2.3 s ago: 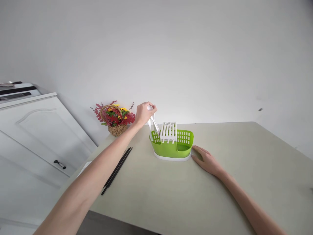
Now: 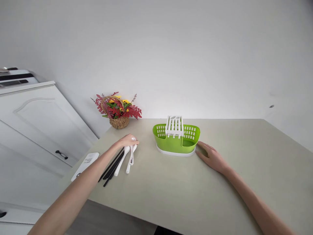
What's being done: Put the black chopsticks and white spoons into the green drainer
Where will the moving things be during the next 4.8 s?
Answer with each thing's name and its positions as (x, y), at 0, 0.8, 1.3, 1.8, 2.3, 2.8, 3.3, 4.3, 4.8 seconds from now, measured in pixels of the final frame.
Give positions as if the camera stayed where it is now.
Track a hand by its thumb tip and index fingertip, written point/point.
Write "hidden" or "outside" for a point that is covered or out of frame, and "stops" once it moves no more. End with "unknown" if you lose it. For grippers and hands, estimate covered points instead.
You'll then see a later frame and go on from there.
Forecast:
green drainer with white rack: (176, 140) (176, 140) (176, 140) (176, 140) (176, 140) (176, 140) (176, 140) (161, 131) (144, 127)
bunch of white spoons: (128, 155) (131, 158) (134, 158) (137, 158) (138, 160) (139, 164) stops
left hand: (139, 144)/(136, 146) (142, 146)/(140, 148) (142, 146)/(140, 148) (145, 146)/(141, 150) (149, 146)/(144, 147) (148, 141)/(144, 140) (155, 118)/(155, 118) (165, 123)/(165, 114) (143, 119)/(144, 112)

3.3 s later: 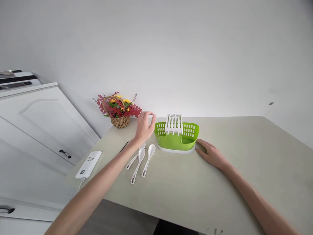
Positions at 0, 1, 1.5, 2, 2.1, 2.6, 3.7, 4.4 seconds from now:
green drainer with white rack: (176, 137) (161, 129) (144, 126) (142, 127) (139, 127) stops
bunch of black chopsticks: (123, 148) (123, 148) (123, 148) (123, 148) (123, 148) (123, 148) (114, 161) (154, 154)
left hand: (154, 116)/(155, 116) (164, 121)/(165, 112) (143, 118)/(144, 110) (139, 122)/(138, 114) (136, 130)/(135, 122) (119, 170)/(113, 161) (113, 172)/(116, 166) (149, 166)/(150, 164)
right hand: (197, 148)/(194, 140) (197, 148)/(195, 141) (197, 148)/(195, 141) (198, 149)/(195, 142) (198, 149)/(195, 142) (203, 157)/(200, 148) (211, 171)/(208, 158) (209, 168)/(207, 157)

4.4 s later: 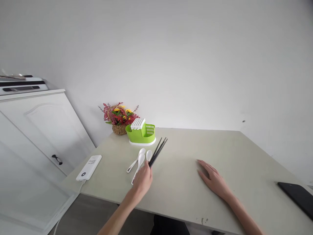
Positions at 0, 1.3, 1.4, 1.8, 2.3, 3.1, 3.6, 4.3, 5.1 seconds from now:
bunch of white spoons: (140, 161) (140, 161) (140, 161) (140, 161) (145, 158) (144, 158) (175, 161) (193, 167) (189, 172)
bunch of black chopsticks: (156, 155) (168, 168) stops
left hand: (149, 168)/(150, 166) (150, 169)/(141, 159) (149, 171)/(139, 160) (148, 167)/(143, 159) (147, 164)/(141, 155) (143, 163)/(142, 162) (172, 167)/(173, 167) (189, 178)/(191, 173) (157, 134)/(153, 128)

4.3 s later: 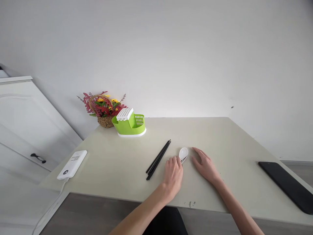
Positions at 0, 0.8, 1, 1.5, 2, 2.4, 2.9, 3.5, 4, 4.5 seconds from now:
green drainer with white rack: (129, 124) (129, 124) (130, 125) (161, 124) (180, 128) stops
bunch of white spoons: (182, 157) (178, 163) stops
pair of black chopsticks: hidden hidden hidden hidden hidden (155, 159) (155, 159) (155, 154) (149, 154) (125, 150)
left hand: (177, 168)/(180, 163) (144, 126)/(140, 120) (129, 117)/(128, 112) (167, 115)/(166, 112) (188, 124)/(188, 115) (153, 154)/(153, 153) (149, 165)/(149, 165) (148, 164)/(148, 163) (140, 159)/(138, 161) (115, 156)/(113, 158)
right hand: (194, 157)/(192, 148) (194, 157)/(194, 150) (197, 156)/(196, 149) (197, 156)/(196, 150) (198, 155)/(196, 149) (198, 156)/(197, 150) stops

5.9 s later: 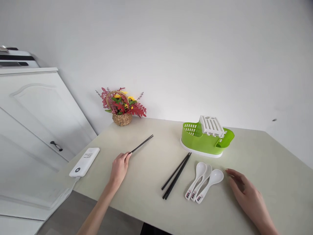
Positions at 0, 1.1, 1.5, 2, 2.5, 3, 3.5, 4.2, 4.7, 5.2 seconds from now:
pair of black chopsticks: (139, 146) (175, 164) (156, 170) (154, 172) (152, 175) (154, 175) (155, 172) (155, 176) (178, 144) (200, 116)
left hand: (131, 154)/(132, 154) (160, 186)/(163, 197) (152, 184)/(157, 184) (152, 186)/(157, 186) (153, 186)/(157, 185) (154, 186)/(157, 184) (153, 184)/(155, 183) (155, 184)/(157, 185) (154, 183)/(157, 188) (154, 181)/(155, 190)
right hand: (231, 179)/(228, 171) (164, 157)/(168, 170) (142, 162)/(155, 179) (139, 157)/(154, 175) (143, 158)/(152, 172) (147, 160)/(151, 176) (147, 156)/(149, 171) (151, 162)/(153, 175) (193, 137)/(194, 149) (206, 100)/(206, 110)

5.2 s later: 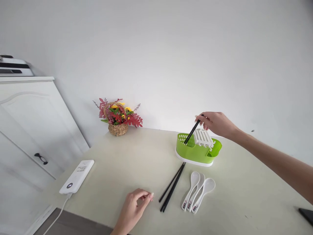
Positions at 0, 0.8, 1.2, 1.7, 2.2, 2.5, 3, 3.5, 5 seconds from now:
pair of black chopsticks: (171, 184) (171, 184) (171, 184) (171, 184) (171, 184) (170, 182) (169, 182) (156, 179) (157, 181)
left hand: (153, 194)/(154, 204) (155, 190)/(154, 201) (154, 189)/(154, 196) (161, 192)/(158, 193) (165, 196)/(159, 194) (164, 197)/(160, 196) (164, 191)/(163, 192) (145, 187)/(144, 191) (147, 201)/(147, 206)
right hand: (198, 116)/(198, 124) (192, 120)/(195, 123) (203, 154)/(200, 155) (221, 162)/(215, 150) (217, 169)/(211, 155) (217, 171)/(212, 158) (220, 175)/(214, 160) (224, 176)/(221, 159) (154, 179)/(154, 187)

